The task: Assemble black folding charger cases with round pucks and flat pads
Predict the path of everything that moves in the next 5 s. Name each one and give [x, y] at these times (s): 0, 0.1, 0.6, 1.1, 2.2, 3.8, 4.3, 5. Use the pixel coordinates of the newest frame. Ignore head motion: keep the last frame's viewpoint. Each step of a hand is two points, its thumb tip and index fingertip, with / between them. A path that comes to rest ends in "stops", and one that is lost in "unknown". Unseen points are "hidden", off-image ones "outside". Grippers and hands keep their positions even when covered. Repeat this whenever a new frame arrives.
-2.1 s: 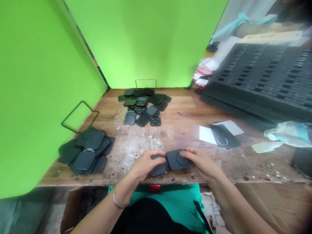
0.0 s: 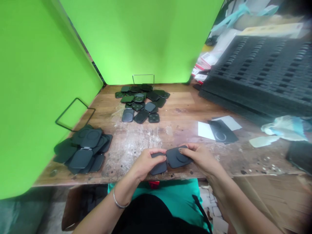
black folding charger case: [167, 161] [167, 161] [167, 159] [164, 153] [164, 157] [85, 143] stops
black folding charger case: [145, 112] [145, 112] [145, 112] [145, 112] [145, 112] [145, 112] [152, 116] [140, 152]
black folding charger case: hidden hidden hidden hidden hidden hidden [162, 118] [160, 125]
left hand: [170, 158]/[170, 153] [170, 158]/[170, 153] [168, 154]/[166, 152] [164, 150]/[163, 148] [162, 154]/[161, 151] [140, 118]/[136, 115] [154, 123]/[147, 117] [137, 142]/[140, 136]
right hand: [179, 150]/[180, 153] [179, 150]/[179, 153] [178, 150]/[179, 153] [185, 146]/[187, 132] [171, 147]/[174, 144] [168, 154]/[169, 160] [168, 149]/[169, 155] unknown

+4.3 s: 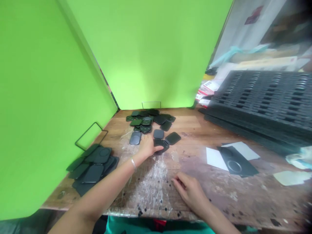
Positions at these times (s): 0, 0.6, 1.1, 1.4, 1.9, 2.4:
black folding charger case: [159, 140] [145, 179] [149, 176] [149, 181] [151, 184] [151, 185]
black folding charger case: [169, 142] [167, 150] [166, 158] [176, 179] [167, 191] [167, 191]
left hand: [161, 147]/[154, 140] [143, 167]/[146, 161] [156, 195]/[154, 171] [152, 202]/[156, 178] [151, 193]/[156, 182] [150, 194]/[157, 182]

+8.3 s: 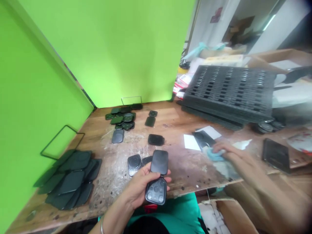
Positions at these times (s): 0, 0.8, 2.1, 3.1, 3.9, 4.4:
black folding charger case: [158, 177] [184, 174] [184, 177] stops
black folding charger case: [156, 140] [156, 140] [173, 144] [199, 154] [174, 162] [165, 161]
white and blue cloth: [220, 158] [202, 174] [233, 164] [233, 164] [233, 164] [216, 156]
left hand: [165, 174]/[162, 166] [177, 186]/[179, 167] [173, 138]/[178, 146] [174, 166]/[179, 159] [172, 143]/[166, 148] [169, 147]/[167, 143]
right hand: [217, 146]/[210, 150] [190, 158]/[194, 165] [193, 154]/[203, 138] [212, 148]/[203, 143] [186, 170]/[185, 165] [217, 164]/[215, 155]

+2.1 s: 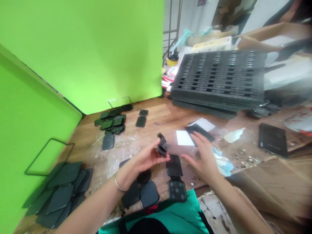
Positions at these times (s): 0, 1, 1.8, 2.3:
black folding charger case: [162, 146] [189, 152] [163, 164] [158, 162]
white and blue cloth: [221, 162] [221, 162] [221, 162] [208, 151]
left hand: [160, 139]/[167, 147] [161, 171]/[167, 161] [159, 145]/[156, 150] [160, 148]/[158, 143]
right hand: [182, 154]/[190, 135] [200, 145]/[192, 140] [173, 174]/[174, 167] [211, 158]/[208, 149]

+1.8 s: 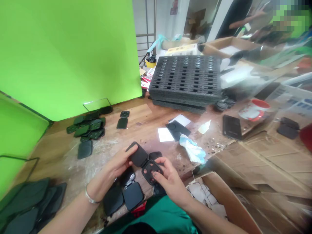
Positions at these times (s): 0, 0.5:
white and blue cloth: [193, 150] [186, 145]
left hand: [140, 145]/[138, 150] [143, 148]/[141, 144]
right hand: [154, 170]/[155, 164] [189, 151]/[186, 143]

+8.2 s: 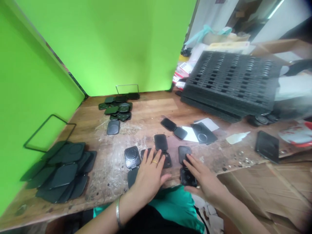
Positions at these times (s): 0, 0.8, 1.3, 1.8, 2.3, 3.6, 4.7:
black folding charger case: [134, 168] [134, 168] [134, 168] [134, 168] [134, 168] [122, 164] [121, 168]
black folding charger case: [149, 168] [149, 168] [149, 168] [149, 168] [149, 168] [140, 169] [138, 162]
black folding charger case: [187, 166] [209, 159] stops
black folding charger case: [162, 151] [166, 156] [167, 156] [166, 153] [166, 160] [158, 160] [154, 162]
black folding charger case: [174, 128] [175, 131] [182, 154] [185, 151] [192, 148] [192, 148] [175, 158]
left hand: [169, 175]/[165, 157] [172, 179]/[170, 163] [171, 177]/[170, 164] [170, 170]/[175, 155] [163, 161]/[160, 154] [140, 171]/[141, 156] [146, 175]/[155, 162]
right hand: [187, 185]/[183, 161] [177, 138]/[175, 129] [183, 162]/[184, 153] [184, 160]/[186, 151] [176, 155]/[178, 142] [172, 160]/[171, 147] [168, 172]/[164, 161]

